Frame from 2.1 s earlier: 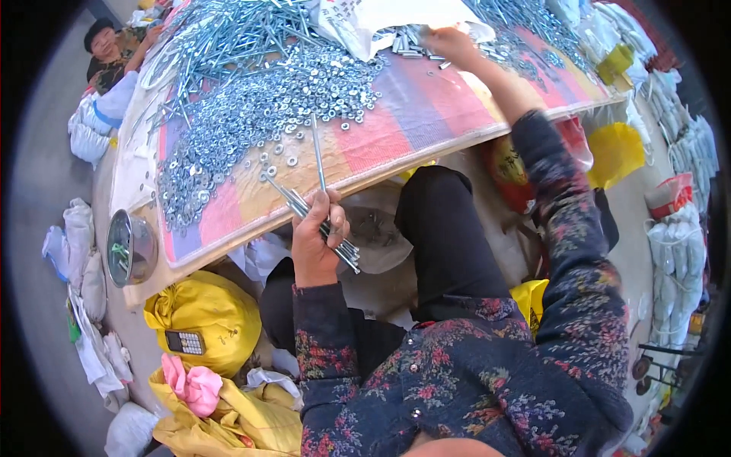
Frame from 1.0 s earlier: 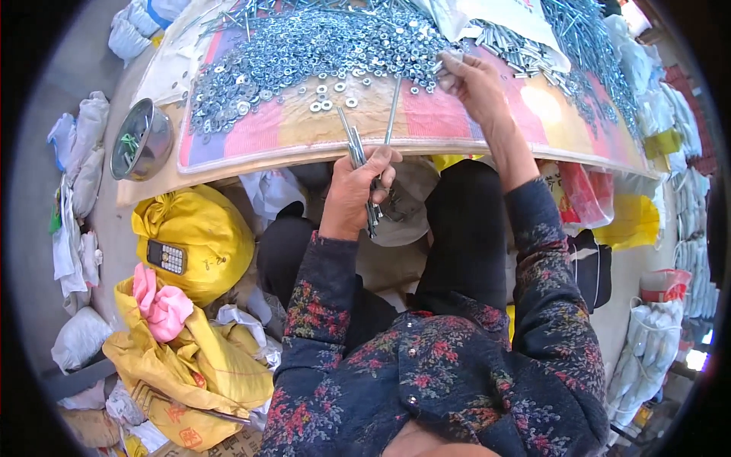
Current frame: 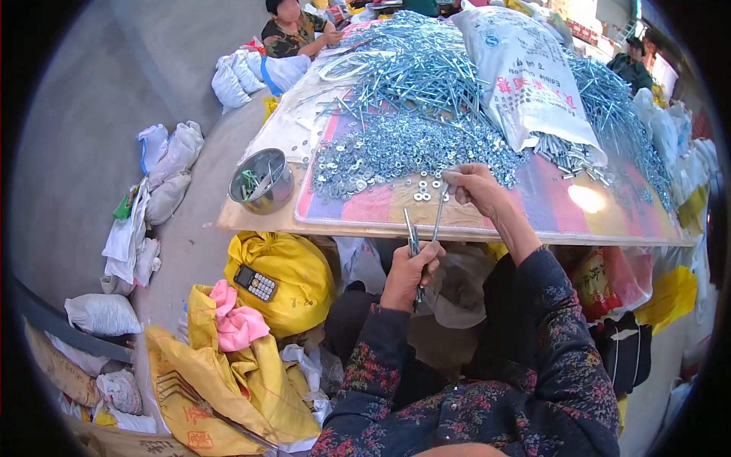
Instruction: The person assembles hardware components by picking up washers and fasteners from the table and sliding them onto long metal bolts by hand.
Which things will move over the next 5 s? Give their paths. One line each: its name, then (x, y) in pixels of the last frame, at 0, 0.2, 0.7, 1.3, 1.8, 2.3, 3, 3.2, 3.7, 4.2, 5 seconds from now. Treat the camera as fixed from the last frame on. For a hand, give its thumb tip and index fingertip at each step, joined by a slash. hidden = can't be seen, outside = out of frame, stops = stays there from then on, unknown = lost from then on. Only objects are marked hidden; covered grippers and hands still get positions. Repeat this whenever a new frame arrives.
bundle of long metal bolts: (415, 254) (415, 255) (425, 274) (407, 275) (420, 272) (419, 267) (401, 273) (377, 266) (387, 269) (388, 271) (416, 264)
long metal bolt: (439, 215) (440, 221) (446, 219) (420, 229) (429, 227) (432, 224) (409, 225) (370, 216) (388, 219) (391, 220) (428, 215)
left hand: (435, 245)/(440, 256) (437, 248)/(440, 255) (423, 234)/(444, 242) (417, 250)/(430, 251) (430, 252)/(439, 250) (436, 250)/(441, 249) (405, 243)/(411, 244) (380, 239)/(381, 242) (398, 243)/(401, 241) (401, 245)/(405, 243) (433, 244)/(437, 245)
right hand: (442, 178)/(446, 185) (439, 188)/(443, 196) (439, 239)/(431, 241) (435, 203)/(430, 202) (446, 205)/(454, 200) (430, 193)/(430, 204) (406, 208)/(402, 206) (389, 209)/(391, 203) (393, 184)/(395, 183) (398, 180)/(403, 182) (428, 178)/(425, 187)

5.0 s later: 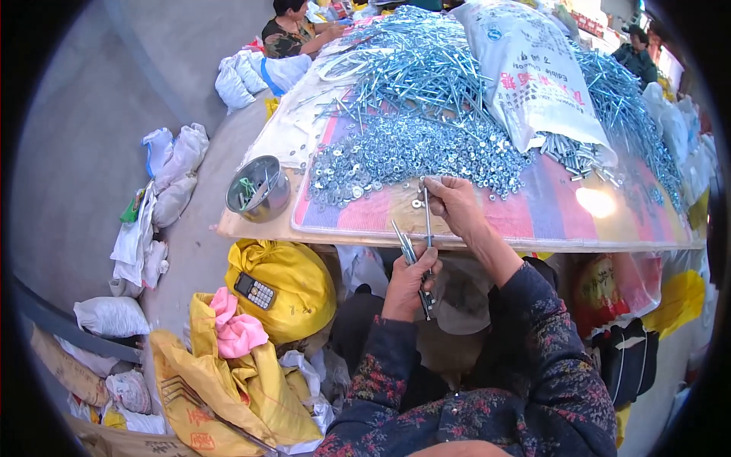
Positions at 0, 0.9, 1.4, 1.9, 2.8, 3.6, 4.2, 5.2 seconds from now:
bundle of long metal bolts: (415, 268) (435, 267) (439, 267) (430, 266) (422, 272) (408, 260) (407, 261) (407, 292)
long metal bolt: (427, 217) (457, 216) (466, 223) (454, 221) (449, 222) (412, 203) (410, 199) (449, 272)
left hand: (432, 248)/(437, 248) (456, 251)/(455, 252) (461, 256)/(462, 257) (451, 253)/(454, 253) (445, 258)/(446, 260) (416, 244)/(422, 243) (421, 243)/(420, 242) (436, 268)/(438, 268)
right hand: (427, 179)/(424, 188) (533, 184)/(527, 181) (533, 165)/(539, 163) (533, 163)/(538, 163) (454, 187)/(455, 195) (418, 273)/(417, 254) (409, 280)/(401, 263) (453, 268)/(452, 254)

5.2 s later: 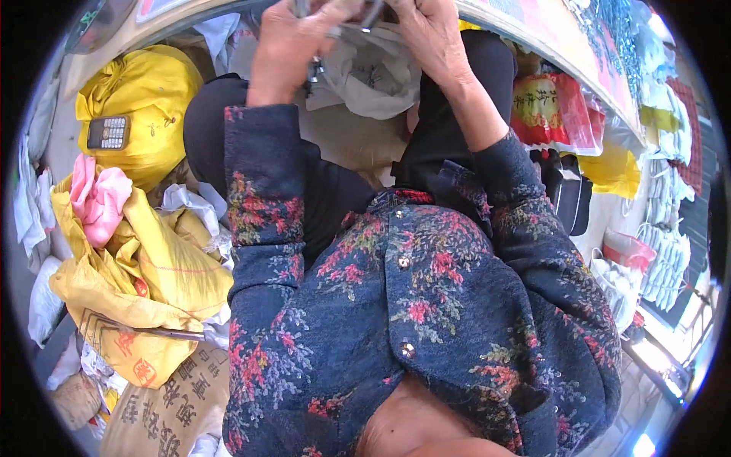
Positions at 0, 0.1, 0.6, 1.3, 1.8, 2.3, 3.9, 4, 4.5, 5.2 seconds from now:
bundle of long metal bolts: (306, 40) (308, 48) (351, 31) (376, 12) (371, 31) (361, 18) (306, 46) (308, 39) (307, 23) (312, 24)
long metal bolt: (373, 14) (398, 23) hidden hidden hidden hidden hidden hidden hidden hidden
short metal sleeve: hidden hidden hidden hidden hidden outside (328, 25) (329, 12) hidden hidden
left hand: outside/(357, 4) (351, 2)/(361, 6) (384, 6)/(398, 18) (410, 4)/(413, 22) (402, 13)/(403, 27) outside/(403, 14) outside/(336, 8) outside/(342, 5) outside outside
right hand: (380, 7)/outside (393, 18)/(400, 7) outside outside outside outside outside/(326, 11) outside outside outside

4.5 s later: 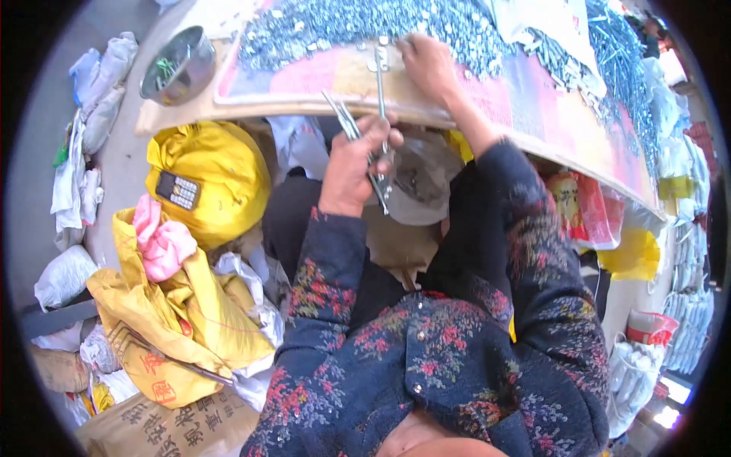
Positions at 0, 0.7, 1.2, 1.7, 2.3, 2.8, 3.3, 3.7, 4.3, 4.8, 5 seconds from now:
bundle of long metal bolts: (360, 151) (364, 152) (343, 141) (385, 149) (417, 147) (422, 149) (410, 138) (392, 149) (375, 151) (381, 142) (381, 140)
long metal bolt: (380, 89) (385, 89) (353, 74) (422, 88) (455, 95) (463, 98) (445, 88) (432, 98) (401, 76) stops
left hand: (382, 120)/(392, 119) (385, 118)/(392, 120) (361, 104)/(368, 104) (417, 125)/(422, 128) (449, 130)/(447, 134) (454, 135)/(452, 137) (434, 124)/(439, 124) (427, 134)/(425, 139) (401, 121)/(399, 121) (405, 125)/(403, 118) (408, 123)/(409, 117)
right hand: (401, 45)/(408, 46) (388, 53)/(381, 54) (367, 36)/(378, 34) (433, 49)/(429, 58) (466, 115)/(464, 103) (513, 56)/(521, 57) (511, 62)/(515, 63) (447, 56)/(447, 68) (406, 101)/(406, 98) (634, 34)/(646, 44) (522, 45)/(518, 34)

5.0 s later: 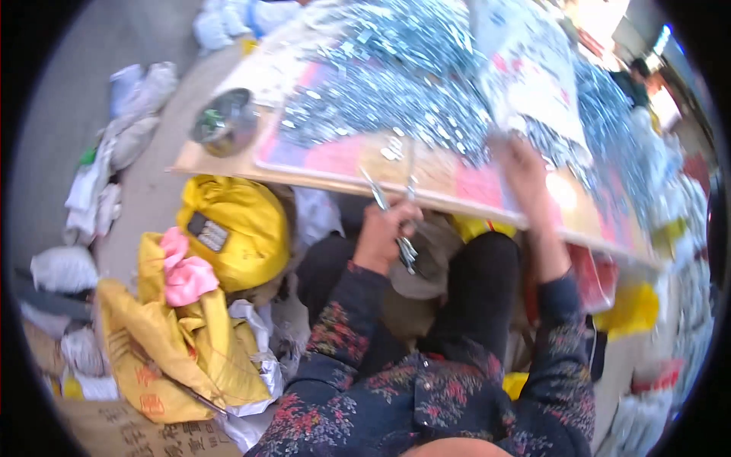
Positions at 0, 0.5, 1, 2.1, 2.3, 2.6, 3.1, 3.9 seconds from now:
bundle of long metal bolts: (392, 223) (394, 227) (385, 229) (351, 189) (378, 222) (385, 236) (401, 226) (413, 317)
long metal bolt: (411, 171) (419, 174) (400, 175) (382, 161) (399, 170) (416, 183) (435, 197) hidden
left hand: (414, 210)/(415, 205) (418, 211)/(417, 214) (402, 211)/(404, 208) (384, 199)/(384, 199) (400, 211)/(403, 208) (409, 222)/(410, 226) (419, 234)/(414, 236) (433, 315)/(440, 311)
right hand: (505, 140)/(503, 129) (420, 185)/(411, 189) (425, 192)/(424, 184) (366, 244)/(364, 230) (417, 184)/(412, 174) (416, 207)/(403, 204) (420, 222)/(418, 220) (414, 271)/(403, 276)

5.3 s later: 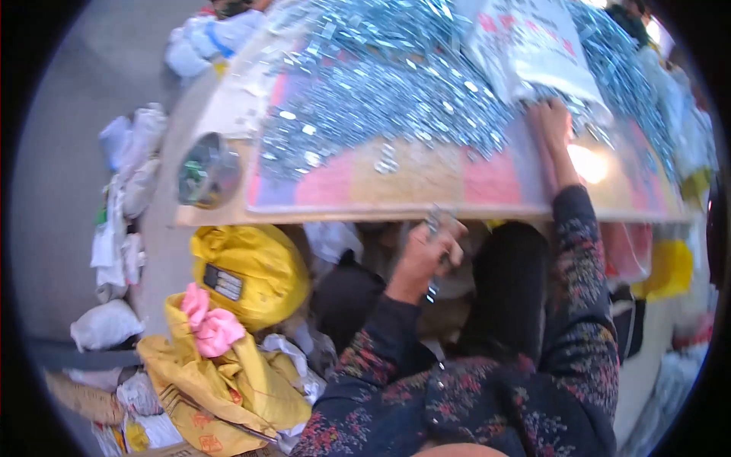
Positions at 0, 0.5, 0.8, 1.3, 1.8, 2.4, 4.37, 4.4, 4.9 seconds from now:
bundle of long metal bolts: (434, 254) (437, 251) (424, 249) (384, 261) (387, 257) (376, 248) (330, 266) (330, 258) (351, 262)
long metal bolt: hidden (463, 199) (448, 199) (392, 211) (388, 196) (386, 197) (304, 206) (305, 198) (335, 200)
short metal sleeve: hidden (485, 154) (453, 175) hidden hidden hidden hidden hidden hidden
left hand: (460, 229)/(468, 232) (461, 234)/(464, 245) (449, 233)/(451, 240) (390, 227)/(399, 221) (401, 228)/(404, 221) (392, 225)/(397, 218) (325, 234)/(329, 229) (325, 229)/(329, 225) (352, 229)/(357, 223)
right hand: (547, 103)/(550, 103) (493, 142)/(485, 147) (447, 172)/(443, 175) (395, 166)/(401, 152) (397, 157)/(407, 148) (391, 150)/(402, 156) (341, 106)/(351, 118) (342, 105)/(351, 117) (344, 150)/(349, 152)

